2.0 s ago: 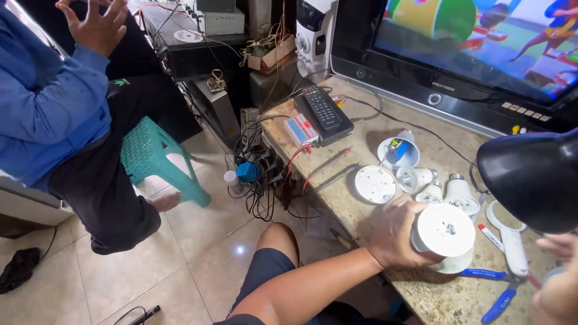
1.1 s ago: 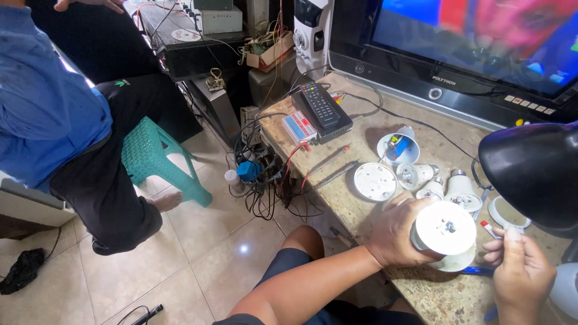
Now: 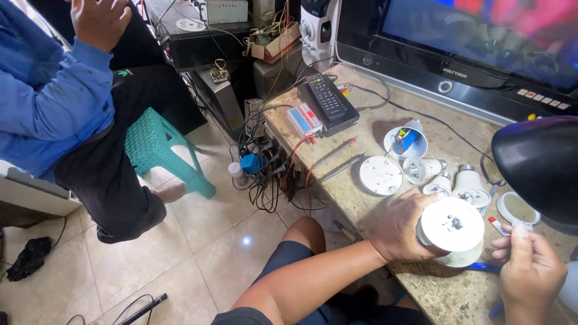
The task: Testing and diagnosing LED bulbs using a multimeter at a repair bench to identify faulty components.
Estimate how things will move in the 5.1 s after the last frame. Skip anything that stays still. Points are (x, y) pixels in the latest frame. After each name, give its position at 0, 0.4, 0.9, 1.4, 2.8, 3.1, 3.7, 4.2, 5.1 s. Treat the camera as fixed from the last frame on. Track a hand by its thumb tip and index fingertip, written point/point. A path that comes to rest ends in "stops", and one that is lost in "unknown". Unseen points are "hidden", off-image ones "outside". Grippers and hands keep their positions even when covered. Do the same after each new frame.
right hand: (520, 227)/(504, 228) (516, 227)/(503, 227) (517, 227)/(502, 231) (512, 229)/(499, 227) (509, 231)/(495, 231) (549, 236)/(524, 236) (515, 232)/(500, 230) (506, 229)/(493, 230) (505, 230)/(493, 231)

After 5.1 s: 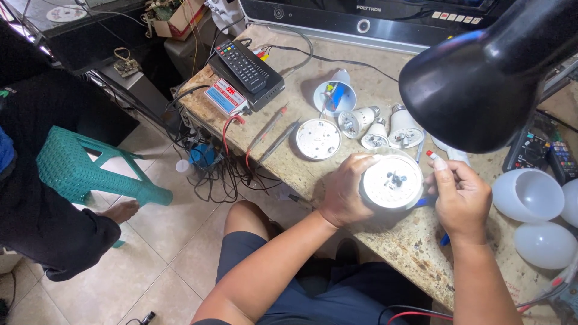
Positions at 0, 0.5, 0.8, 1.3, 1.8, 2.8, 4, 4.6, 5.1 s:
right hand: (439, 162)/(429, 165) (441, 164)/(429, 166) (436, 163)/(426, 170) (436, 163)/(426, 172) (429, 167)/(421, 168) (417, 177)/(413, 172) (434, 171)/(420, 165) (438, 164)/(421, 166) (435, 164)/(419, 168)

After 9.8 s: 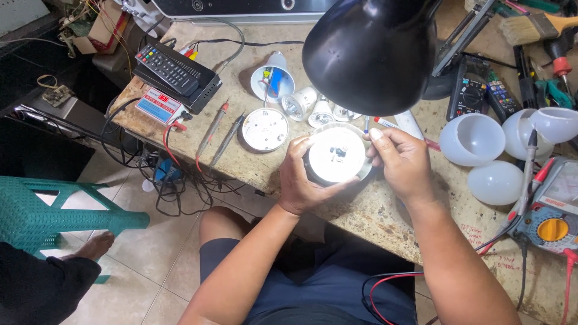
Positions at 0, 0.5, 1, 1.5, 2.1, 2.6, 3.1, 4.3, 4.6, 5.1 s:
large white LED bulb body with exposed LED board: (337, 155) (337, 155) (337, 156) (337, 156) (337, 156) (338, 158) (346, 170) stops
left hand: (354, 180)/(313, 142) (354, 182)/(313, 141) (355, 182)/(316, 141) (354, 182)/(316, 138) (353, 182)/(315, 140) (355, 182)/(318, 141) (357, 185)/(336, 152) (355, 178)/(336, 152) (355, 176)/(335, 152) (352, 176)/(331, 151)
right hand: (374, 130)/(366, 138) (373, 131)/(366, 137) (374, 130)/(367, 138) (372, 131)/(365, 141) (374, 131)/(366, 141) (375, 133)/(371, 130) (354, 167)/(352, 143) (353, 160)/(347, 142) (354, 159)/(348, 141) (350, 162)/(350, 143)

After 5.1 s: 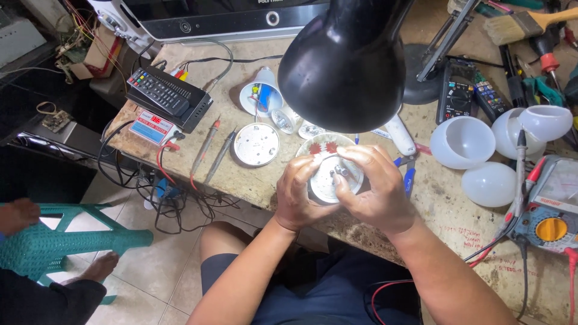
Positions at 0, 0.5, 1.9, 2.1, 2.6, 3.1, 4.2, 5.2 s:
left hand: (342, 187)/(318, 164) (342, 186)/(317, 165) (348, 198)/(315, 161) (349, 196)/(313, 161) stops
right hand: (337, 174)/(336, 156) (335, 170)/(339, 169) (341, 164)/(339, 163) (343, 165)/(340, 162) (347, 166)/(337, 162) (340, 173)/(337, 163) (336, 172)/(337, 161) (335, 170)/(336, 161)

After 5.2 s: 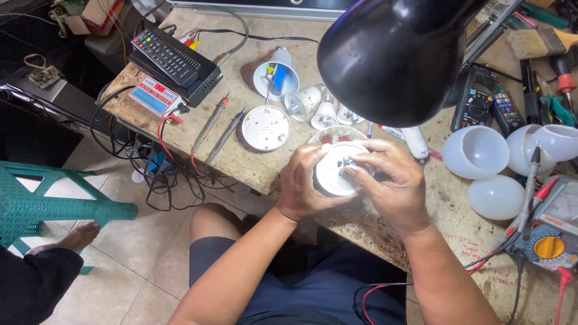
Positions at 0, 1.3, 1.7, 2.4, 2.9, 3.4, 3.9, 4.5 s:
right hand: (350, 166)/(353, 156) (349, 168)/(351, 155) (348, 169)/(352, 161) (349, 169)/(353, 160) (354, 169)/(365, 155) (357, 168)/(358, 163) (352, 167)/(351, 163) (350, 165)/(351, 161)

